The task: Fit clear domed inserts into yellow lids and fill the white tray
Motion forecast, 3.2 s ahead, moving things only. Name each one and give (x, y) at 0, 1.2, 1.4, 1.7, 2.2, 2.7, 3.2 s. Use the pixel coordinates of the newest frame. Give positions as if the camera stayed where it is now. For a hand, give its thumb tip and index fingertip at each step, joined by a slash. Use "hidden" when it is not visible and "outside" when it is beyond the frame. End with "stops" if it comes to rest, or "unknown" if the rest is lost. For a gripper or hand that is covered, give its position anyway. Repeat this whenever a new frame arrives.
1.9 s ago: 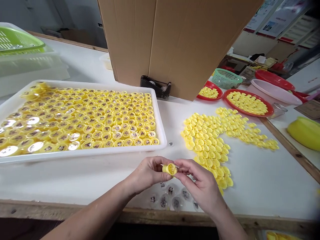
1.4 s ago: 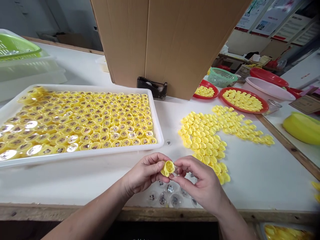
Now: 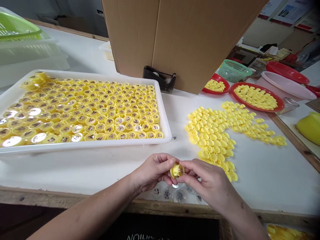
right hand: (181, 175)/(177, 167) (188, 173)/(175, 167) (182, 171)/(178, 164) (183, 170)/(179, 163) (181, 170)/(175, 161) (181, 171)/(175, 166) (179, 173)/(174, 167)

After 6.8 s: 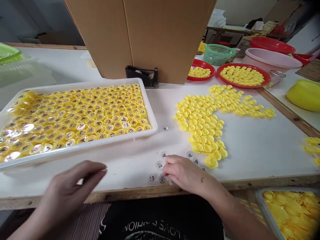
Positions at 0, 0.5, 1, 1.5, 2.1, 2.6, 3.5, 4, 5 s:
yellow plastic lid: hidden hidden hidden hidden hidden hidden (195, 138) (185, 139) (160, 151)
right hand: (167, 174)/(167, 180) (167, 171)/(169, 177) (167, 169)/(170, 174) (176, 166)/(179, 168) (180, 162)/(181, 166) (182, 162)/(180, 163) (203, 136)/(199, 138) (196, 135)/(191, 136) (194, 145)/(189, 146)

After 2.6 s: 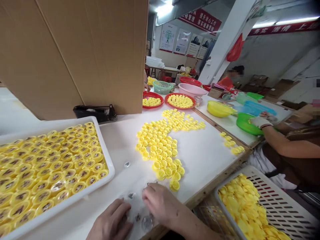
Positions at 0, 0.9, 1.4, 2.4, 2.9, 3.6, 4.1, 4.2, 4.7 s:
yellow plastic lid: hidden (155, 167) (147, 171) (119, 200) (119, 198) (116, 198) (115, 196) (117, 195) (115, 200)
clear domed insert: hidden hidden hidden (146, 183) (146, 183) (144, 184) (142, 185) (139, 183) (116, 198)
left hand: (128, 221)/(131, 213) (151, 173)/(152, 164) (146, 175)/(147, 169) (124, 207)/(124, 195) (121, 197)/(124, 192) (116, 195)/(120, 188) (114, 193)/(118, 186) (113, 192)/(119, 187) (113, 194)/(122, 192)
right hand: (145, 201)/(144, 204) (161, 163)/(158, 166) (154, 165)/(150, 168) (156, 173)/(152, 176) (148, 156)/(149, 159) (150, 182)/(148, 185) (145, 185)/(143, 184) (141, 186)/(139, 182) (123, 201)/(113, 199)

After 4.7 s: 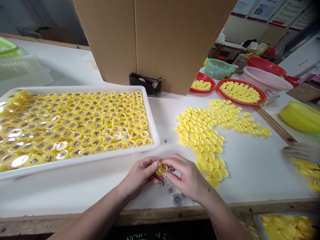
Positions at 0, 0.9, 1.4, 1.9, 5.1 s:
right hand: (167, 172)/(160, 166) (167, 172)/(164, 165) (166, 175)/(161, 168) (167, 173)/(159, 166) (173, 151)/(166, 150)

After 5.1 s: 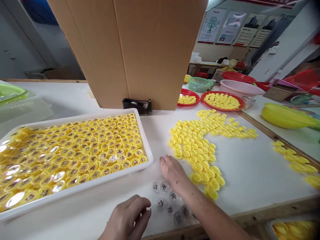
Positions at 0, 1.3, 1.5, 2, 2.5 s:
right hand: (168, 165)/(162, 166) (177, 180)/(173, 179) (175, 180)/(170, 177) (171, 190)/(167, 184) (169, 189)/(168, 180)

